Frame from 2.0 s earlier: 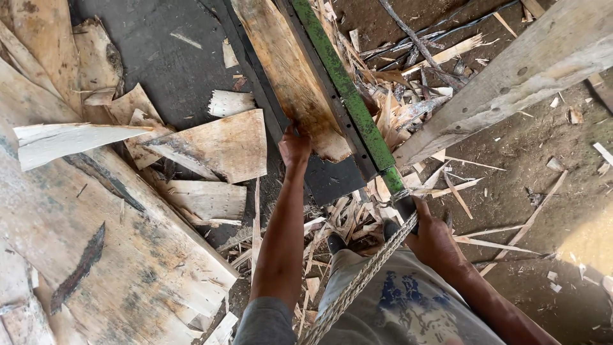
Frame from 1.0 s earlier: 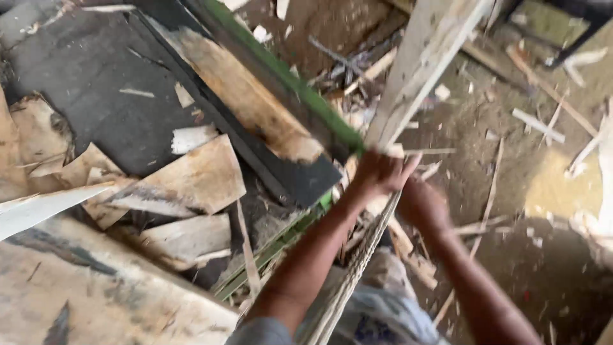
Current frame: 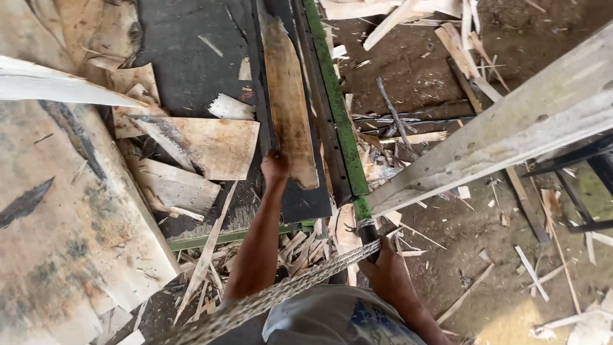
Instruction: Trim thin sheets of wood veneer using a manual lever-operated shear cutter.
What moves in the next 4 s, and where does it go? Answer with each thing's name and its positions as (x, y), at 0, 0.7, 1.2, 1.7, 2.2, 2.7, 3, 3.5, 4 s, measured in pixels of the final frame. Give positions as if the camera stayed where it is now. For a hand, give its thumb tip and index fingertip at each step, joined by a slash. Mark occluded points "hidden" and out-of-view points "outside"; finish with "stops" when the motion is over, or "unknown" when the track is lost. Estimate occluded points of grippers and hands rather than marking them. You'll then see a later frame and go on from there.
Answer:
green shear lever with blade and black handle: (335, 105) (333, 116) (328, 116) (327, 109) (318, 119) (321, 112) (320, 105) (320, 105) (324, 122)
long tan veneer plank: (287, 105) (235, 180) (209, 183) (208, 146) (210, 152) (175, 123) (188, 122) (255, 171) (230, 181)
left hand: (282, 157)/(276, 159) (223, 223)/(238, 226) (196, 202)/(192, 199) (189, 157)/(179, 162) (187, 165)/(185, 161) (158, 134)/(140, 129) (166, 129)/(155, 125) (240, 133)/(240, 132) (239, 173)/(240, 178)
right hand: (361, 257)/(374, 243) (372, 262)/(381, 239) (365, 254)/(375, 232) (373, 241)/(367, 207) (351, 248)/(361, 231) (356, 249)/(364, 235) (358, 256)/(362, 240) (352, 254)/(362, 235) (356, 253)/(367, 230)

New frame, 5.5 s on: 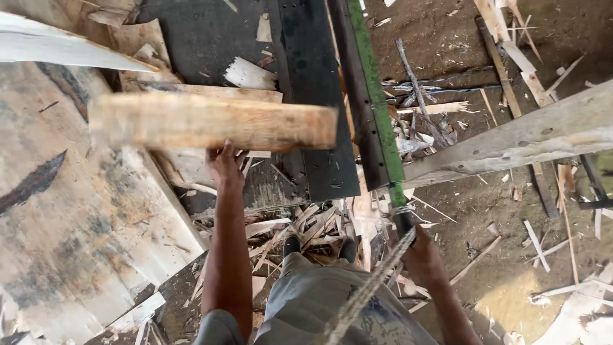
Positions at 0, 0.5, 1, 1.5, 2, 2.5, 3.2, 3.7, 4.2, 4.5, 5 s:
green shear lever with blade and black handle: (372, 101) (374, 104) (370, 102) (360, 86) (355, 85) stops
long tan veneer plank: (216, 122) (283, 134) (288, 144) (290, 159) (300, 166) (44, 207) hidden hidden hidden hidden hidden
tan tapered veneer piece: (239, 94) (239, 94) (239, 94) (239, 94) (239, 94) (239, 94) (239, 94) (239, 94) (172, 164) (165, 173) (287, 238)
thin pale wood sliver: (212, 238) (212, 238) (212, 238) (212, 238) (212, 238) (212, 238) (212, 238) (212, 238) (211, 225) hidden hidden
left hand: (230, 140)/(220, 139) (259, 141)/(250, 132) (309, 211)/(304, 214) (312, 235)/(313, 231) (324, 251)/(318, 236) (151, 329)/(150, 310) (122, 288)/(122, 274) (172, 270)/(178, 257) (188, 268)/(193, 256) (203, 252)/(202, 236) (278, 222)/(281, 209)
right hand: (395, 241)/(397, 229) (396, 249)/(400, 241) (393, 250)/(398, 237) (396, 240)/(379, 230) (352, 249)/(345, 236) (206, 282)/(200, 269) (175, 260)/(166, 237) (231, 208)/(232, 186) (251, 168)/(245, 157) (258, 161)/(259, 160) (347, 226)/(345, 226)

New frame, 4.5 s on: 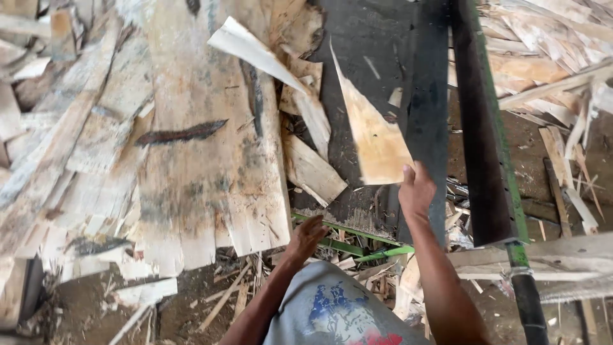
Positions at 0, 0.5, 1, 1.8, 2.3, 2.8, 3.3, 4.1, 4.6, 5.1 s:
green shear lever with blade and black handle: (484, 134) (484, 134) (542, 170) (512, 165) (491, 172) (507, 164) (498, 155) (495, 155) (497, 130) (478, 86)
tan tapered veneer piece: (375, 142) (409, 219) (424, 200) (431, 164) (428, 164) (391, 189) (395, 172) (388, 176) (376, 215) (330, 212)
left hand: (327, 226)/(322, 216) (385, 230)/(383, 222) (416, 220)/(405, 209) (431, 182)/(422, 175) (429, 182)/(421, 175) (384, 183)/(392, 176) (400, 153)/(397, 147) (400, 162)/(397, 158) (381, 225)/(380, 212) (314, 255)/(308, 238)
right hand: (405, 167)/(406, 167) (445, 256)/(441, 256) (559, 311)/(528, 279) (509, 291)/(513, 271) (475, 291)/(480, 274) (501, 290)/(516, 269) (490, 285)/(505, 260) (482, 282)/(492, 269) (516, 283)/(497, 283) (379, 284)/(376, 273)

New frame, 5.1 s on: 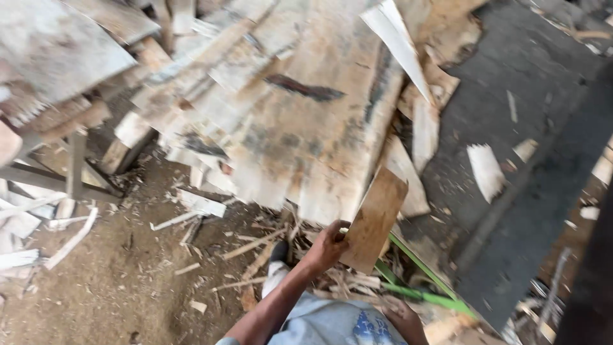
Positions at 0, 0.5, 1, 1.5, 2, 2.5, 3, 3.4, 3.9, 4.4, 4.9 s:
tan tapered veneer piece: (374, 220) outside stops
white curled pointed veneer piece: (395, 43) (395, 43) (395, 43) (395, 43) (395, 43) (393, 52) (414, 134) (390, 171) (388, 185) (427, 189) hidden
dark brown bark strip: (305, 88) (305, 88) (305, 88) (305, 88) (305, 88) (300, 101) (304, 100) (312, 110) (364, 195) (397, 221) hidden
left hand: (349, 242)/(351, 226) outside (258, 164)/(245, 134) (311, 114)/(308, 90) (312, 109)/(308, 94) (309, 110)/(305, 102) (315, 108)/(314, 93) (319, 112)/(324, 100) (368, 186)/(368, 186) (386, 221)/(382, 196) (321, 156)/(319, 142)
right hand: (383, 310)/(385, 299) (326, 267)/(330, 260) (339, 232)/(360, 226) (351, 229)/(359, 231) (396, 147)/(416, 135) (417, 105)/(425, 97) (401, 182)/(400, 180) (368, 219)/(373, 218) (359, 241)/(364, 234) (374, 252)/(374, 251) (447, 189)/(451, 188)

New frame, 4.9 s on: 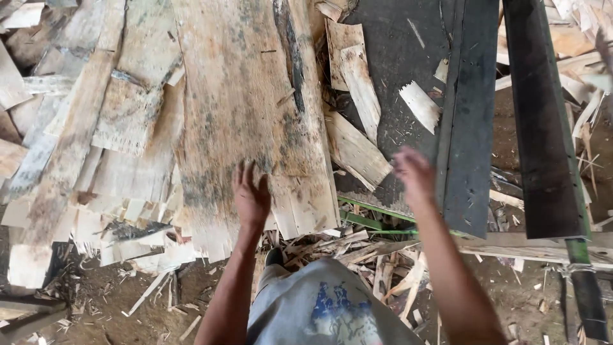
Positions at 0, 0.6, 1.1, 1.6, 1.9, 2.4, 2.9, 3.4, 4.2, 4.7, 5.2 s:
short rectangular veneer piece: (345, 48) (340, 48) (349, 34) (246, 109) (198, 127) hidden hidden hidden hidden hidden hidden
large stained veneer sheet: (244, 91) (244, 91) (244, 91) (244, 91) (244, 91) (244, 91) (251, 83) (246, 83) (216, 81) (286, 48) (303, 52)
left hand: (265, 173)/(256, 158) (249, 151)/(230, 135) (245, 154)/(226, 139) (250, 130)/(251, 124) (190, 147)/(191, 140) (169, 120)/(135, 99) (197, 148)/(185, 144) (199, 137)/(196, 136) (222, 111)/(219, 107) (310, 56)/(306, 61) (255, 135)/(230, 109)
right hand: (401, 152)/(402, 147) (324, 83)/(338, 73) (374, 73)/(369, 74) (271, 154)/(271, 141) (274, 178)/(271, 168) (295, 177)/(303, 159) (317, 181)/(338, 169) (291, 185)/(305, 160) (194, 170)/(217, 118) (310, 124)/(326, 77) (339, 111)/(348, 60)

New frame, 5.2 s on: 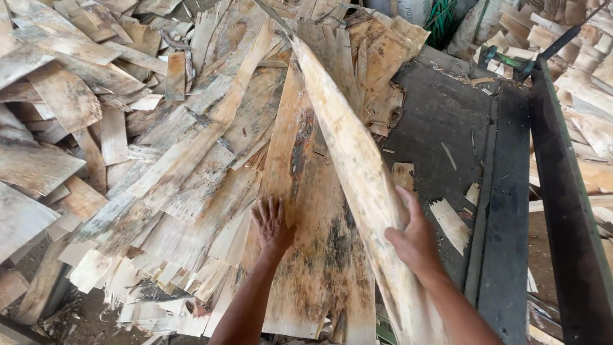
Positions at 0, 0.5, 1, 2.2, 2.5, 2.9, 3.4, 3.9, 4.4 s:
large stained veneer sheet: (356, 163) (433, 166) (426, 207) (410, 224) stops
long narrow veneer strip: (192, 153) (192, 153) (192, 153) (192, 153) (192, 153) (192, 153) (192, 153) (192, 153) (363, 142)
gray mottled bark strip: hidden (357, 169) (357, 169) (357, 169) (344, 169) (363, 168) hidden hidden hidden
left hand: (296, 224)/(280, 197) (298, 224)/(281, 196) (295, 225)/(269, 194) (230, 187)/(229, 186) (270, 204)/(260, 184) (287, 198)/(269, 177) (357, 200)/(342, 179) (364, 204)/(341, 179) (361, 205)/(339, 179)
right hand: (388, 232)/(402, 188) (488, 245)/(520, 210) (461, 285)/(491, 272) (337, 215)/(356, 205) (328, 206)/(351, 193) (359, 199)/(362, 197) (405, 189)/(417, 183) (413, 140)/(434, 120) (421, 158)/(423, 160)

